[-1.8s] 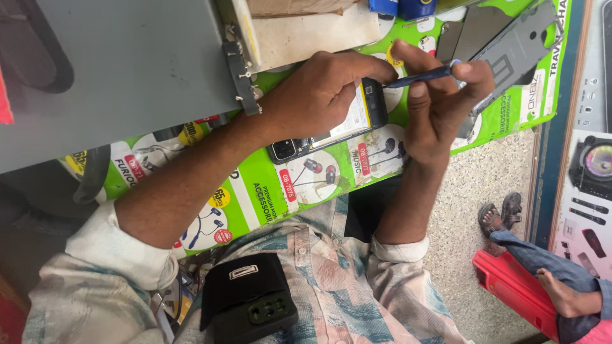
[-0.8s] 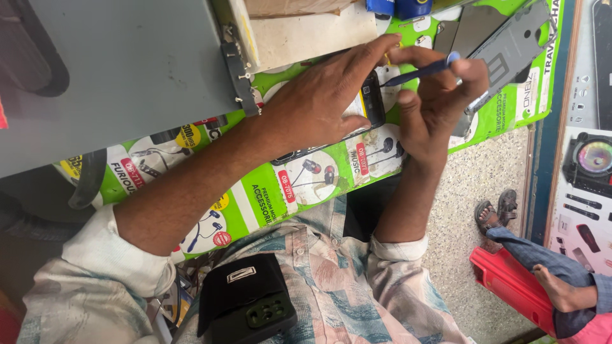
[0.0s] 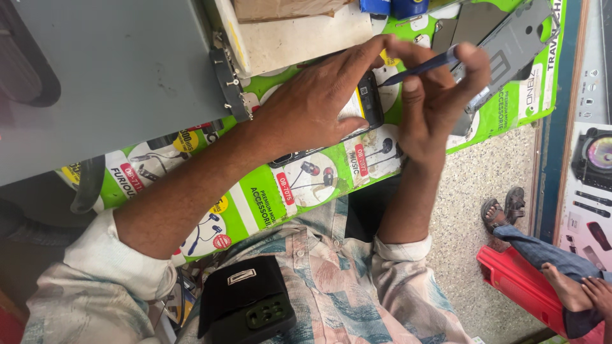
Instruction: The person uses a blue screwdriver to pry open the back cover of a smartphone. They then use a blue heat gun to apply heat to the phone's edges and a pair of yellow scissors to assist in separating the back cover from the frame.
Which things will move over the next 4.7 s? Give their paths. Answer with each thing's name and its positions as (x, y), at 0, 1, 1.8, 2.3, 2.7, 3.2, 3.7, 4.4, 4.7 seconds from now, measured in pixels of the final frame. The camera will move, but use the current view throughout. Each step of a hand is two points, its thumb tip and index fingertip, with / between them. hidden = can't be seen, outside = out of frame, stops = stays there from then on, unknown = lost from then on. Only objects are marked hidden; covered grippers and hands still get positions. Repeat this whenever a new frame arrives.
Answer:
blue screwdriver: (421, 69) (443, 75) (425, 56) (405, 67) (393, 61) (396, 64) (395, 78) (404, 74) (407, 70)
black smartphone with exposed battery: (321, 118) (321, 118) (338, 119) (338, 119) (338, 119) (321, 114) (322, 116) (324, 122) (326, 121)
left hand: (365, 127)/(383, 33) (362, 122)/(380, 66) (249, 85)/(229, 83) (210, 97)/(208, 90) (319, 161)/(333, 140) (347, 109)/(363, 66) (354, 85)/(368, 64) (344, 95)/(372, 76) (353, 99)/(376, 68)
right hand: (401, 80)/(456, 58) (417, 75)/(503, 61) (396, 60)/(467, 41) (382, 73)/(439, 56) (374, 70)/(418, 49) (377, 69)/(429, 58) (385, 92)/(423, 84) (397, 85)/(444, 75) (397, 77)/(447, 68)

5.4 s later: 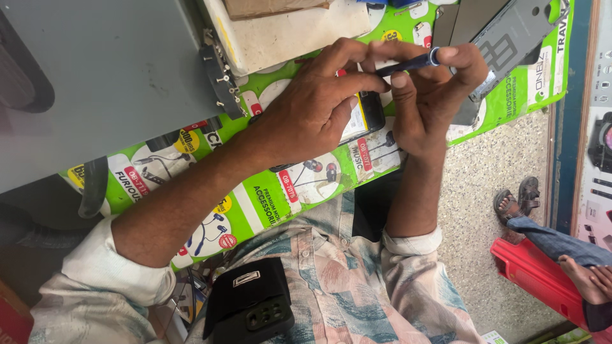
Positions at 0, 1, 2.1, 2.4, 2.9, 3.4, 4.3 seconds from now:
blue screwdriver: (405, 65) (398, 79) (458, 69) (420, 65) (434, 77) (456, 93) (474, 78)
black smartphone with exposed battery: (322, 118) (322, 119) (322, 121) (331, 115) (331, 115) (326, 115) (337, 121)
left hand: (349, 97)/(377, 87) (349, 107)/(361, 78) (369, 116)/(372, 105) (329, 121)/(343, 95) (270, 122)/(265, 113) (377, 125)/(363, 111) (337, 157)/(349, 132)
right hand: (389, 76)/(435, 60) (372, 84)/(435, 74) (428, 66)/(517, 59) (399, 69)/(467, 55) (411, 76)/(494, 68) (433, 98)/(536, 75) (459, 71)/(552, 71)

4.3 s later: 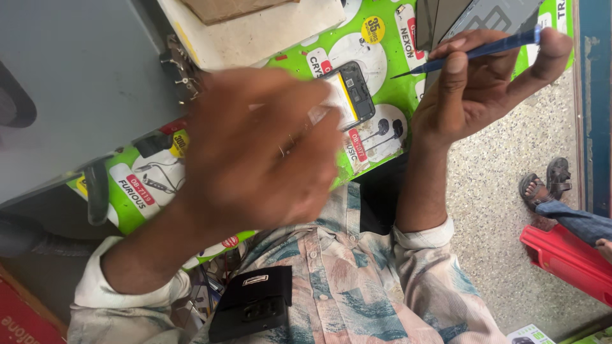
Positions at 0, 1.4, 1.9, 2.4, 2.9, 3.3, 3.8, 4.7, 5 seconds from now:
blue screwdriver: (469, 55) (397, 78) (389, 73) (389, 63) (383, 78) (386, 66) (384, 77) (387, 66) (416, 72)
black smartphone with exposed battery: (316, 108) (297, 76) stops
left hand: (320, 145)/(327, 118) (329, 107)/(350, 75) (327, 106)/(346, 69) (328, 107)/(350, 67) (328, 108)/(348, 68) (329, 105)/(349, 70) (327, 104)/(348, 71) (328, 103)/(348, 72) (332, 107)/(349, 70)
right hand: (452, 49)/(551, 40) (370, 84)/(434, 74) (381, 88)/(427, 62) (367, 78)/(417, 46) (360, 85)/(407, 57) (381, 80)/(409, 55) (365, 81)/(416, 59) (369, 86)/(424, 56) (395, 76)/(463, 55)

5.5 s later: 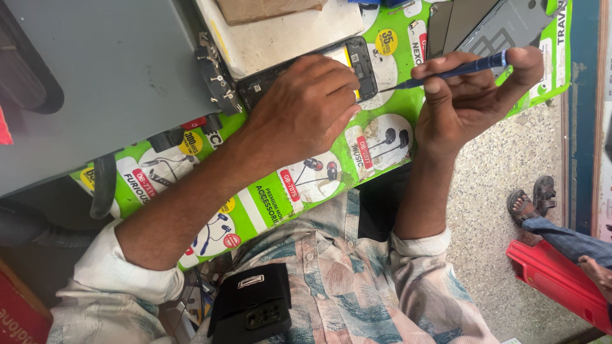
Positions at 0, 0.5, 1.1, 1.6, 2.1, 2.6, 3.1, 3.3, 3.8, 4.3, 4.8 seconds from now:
blue screwdriver: (444, 75) (417, 78) (419, 85) (419, 76) (418, 78) (410, 93) (408, 91) (416, 83) (404, 89) (413, 90) (422, 87)
left hand: (355, 111)/(347, 104) (340, 157)/(331, 150) (208, 103)/(194, 114) (323, 178)/(306, 191) (343, 122)/(355, 88) stops
right hand: (425, 79)/(504, 60) (404, 79)/(459, 63) (405, 84)/(460, 67) (401, 78)/(459, 58) (402, 78)/(460, 57) (393, 101)/(448, 88) (384, 100)/(437, 82) (401, 87)/(446, 74) (396, 97)/(430, 84) (398, 95)/(447, 81) (411, 87)/(463, 76)

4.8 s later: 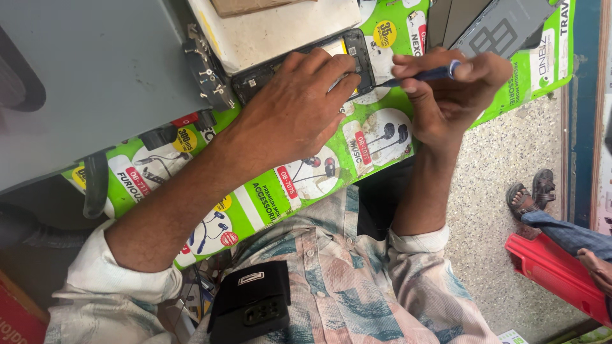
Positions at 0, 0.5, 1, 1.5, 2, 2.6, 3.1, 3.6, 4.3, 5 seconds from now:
left hand: (338, 118)/(353, 79) (338, 117)/(352, 79) (338, 118)/(353, 79) (336, 119)/(351, 81) (336, 120)/(352, 82) (336, 120)/(351, 82) (336, 119)/(351, 80) (335, 121)/(350, 83) (338, 121)/(354, 83) (352, 115)/(362, 90)
right hand: (407, 77)/(460, 65) (406, 81)/(452, 66) (402, 79)/(456, 65) (401, 83)/(450, 62) (396, 81)/(450, 63) (391, 86)/(445, 67) (400, 85)/(454, 62) (401, 89)/(446, 66) (405, 87)/(455, 70) (401, 91)/(455, 71)

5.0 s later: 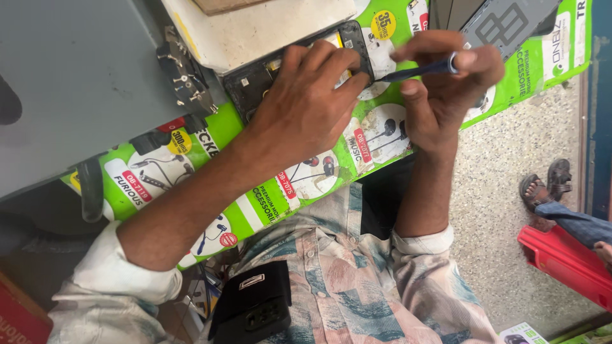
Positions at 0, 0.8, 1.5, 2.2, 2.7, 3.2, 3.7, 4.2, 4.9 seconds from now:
blue screwdriver: (416, 72) (432, 56) (438, 48) (436, 40) (445, 40) (421, 68) (420, 63) (410, 65) (409, 72)
left hand: (352, 104)/(362, 77) (354, 89)/(354, 86) (354, 75)/(353, 58) (355, 74)/(353, 60) (363, 74)/(362, 56) (358, 94)/(373, 64) (354, 91)/(362, 73) (353, 91)/(358, 73) (353, 93)/(353, 76)
right hand: (404, 77)/(463, 53) (401, 60)/(488, 38) (405, 53)/(493, 34) (405, 50)/(489, 26) (412, 48)/(497, 24) (402, 72)/(471, 54) (404, 64)/(474, 47) (402, 70)/(462, 54) (389, 74)/(448, 65)

